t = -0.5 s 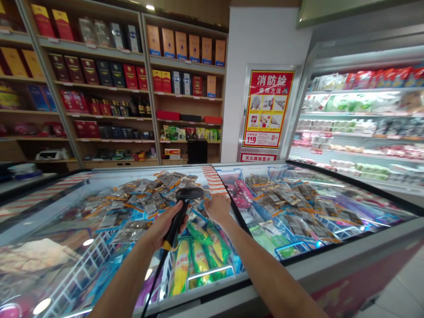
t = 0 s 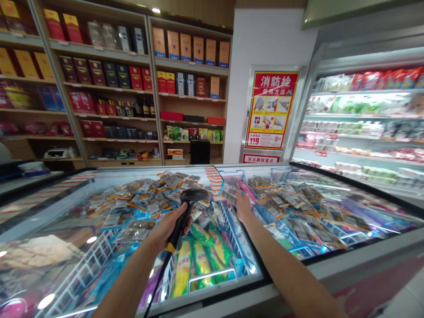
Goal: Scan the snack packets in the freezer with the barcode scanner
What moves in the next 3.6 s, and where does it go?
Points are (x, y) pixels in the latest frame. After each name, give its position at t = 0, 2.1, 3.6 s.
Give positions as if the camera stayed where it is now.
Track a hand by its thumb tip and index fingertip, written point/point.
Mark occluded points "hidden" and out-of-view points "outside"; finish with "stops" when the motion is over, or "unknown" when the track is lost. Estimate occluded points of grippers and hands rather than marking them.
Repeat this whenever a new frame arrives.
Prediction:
black and yellow barcode scanner: (184, 215) (193, 217) (190, 213)
left hand: (188, 205)/(191, 215) (196, 209)/(200, 217) (191, 206)/(195, 213)

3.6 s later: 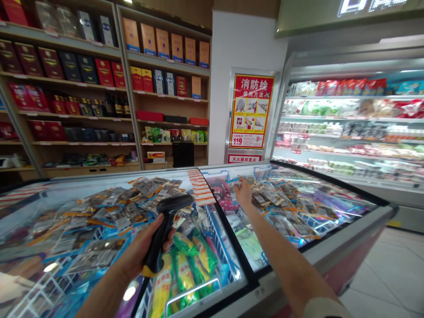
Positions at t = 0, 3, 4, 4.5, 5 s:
black and yellow barcode scanner: (166, 225) hidden (39, 256) (45, 257) (142, 227)
right hand: (236, 186)/(237, 179) (132, 193)/(152, 186) unknown

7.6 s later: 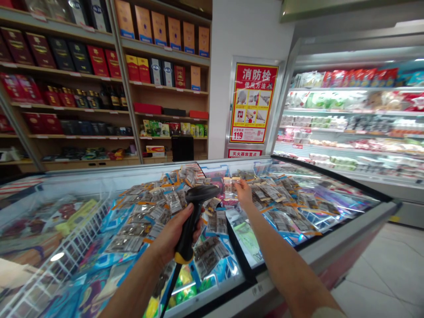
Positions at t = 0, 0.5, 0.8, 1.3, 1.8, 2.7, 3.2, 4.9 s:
black and yellow barcode scanner: (193, 214) (191, 214) (192, 214) (191, 213) (191, 213) (184, 210) (190, 213) (188, 213)
orange-edged clear snack packet: (230, 188) (228, 190) (230, 190) (235, 180) (242, 178) hidden hidden hidden
small clear snack packet: hidden hidden hidden hidden hidden (216, 183) (230, 185) (260, 173)
left hand: (194, 205)/(203, 213) (193, 204)/(202, 211) (193, 205)/(200, 213) (192, 203)/(201, 211) (193, 204)/(198, 218) (184, 201)/(191, 210) (191, 204)/(200, 210) (188, 203)/(196, 210)
right hand: (236, 183)/(234, 181) (229, 190)/(230, 180) (233, 189)/(232, 182) (236, 185)/(236, 172) (243, 183)/(243, 177) (218, 185)/(220, 180) (238, 175)/(235, 174) (263, 176)/(260, 173)

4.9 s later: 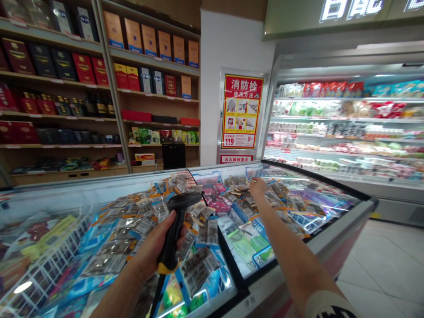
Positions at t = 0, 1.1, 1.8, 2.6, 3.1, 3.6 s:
small clear snack packet: hidden hidden (221, 197) (253, 186) hidden hidden
blue-edged snack packet: (208, 232) (208, 232) (208, 232) (208, 232) (208, 232) (204, 225)

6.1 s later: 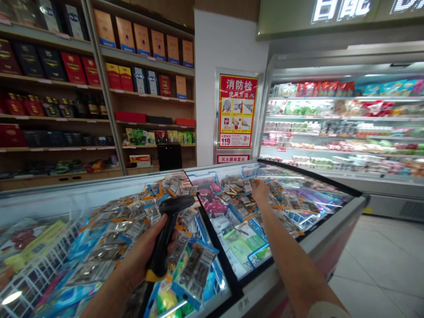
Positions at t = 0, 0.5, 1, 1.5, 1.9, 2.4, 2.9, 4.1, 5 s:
large blue-edged snack packet: (195, 269) (195, 269) (193, 272) (213, 199) (210, 195) (211, 196) (212, 195) hidden hidden
left hand: (170, 218)/(176, 227) (167, 217)/(177, 224) (166, 216)/(178, 223) (167, 217)/(176, 225) (168, 216)/(177, 225) (166, 216)/(178, 225) (165, 218)/(180, 222) (161, 214)/(174, 219) (163, 215)/(174, 223)
right hand: (254, 185)/(253, 180) (227, 195)/(228, 193) (205, 262)/(197, 249) (218, 200)/(219, 199) (216, 201)/(218, 198) (218, 201)/(219, 198) (219, 200)/(221, 197) (251, 183)/(254, 178) (211, 192)/(212, 189)

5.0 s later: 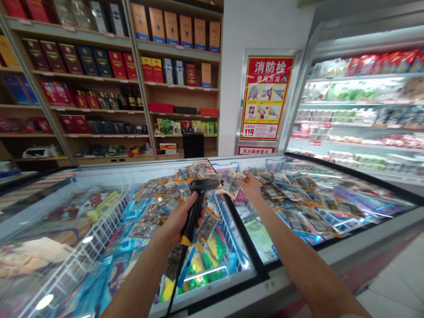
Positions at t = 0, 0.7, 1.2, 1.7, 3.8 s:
orange-edged clear snack packet: (232, 183) (234, 185) (247, 180) (258, 176) hidden

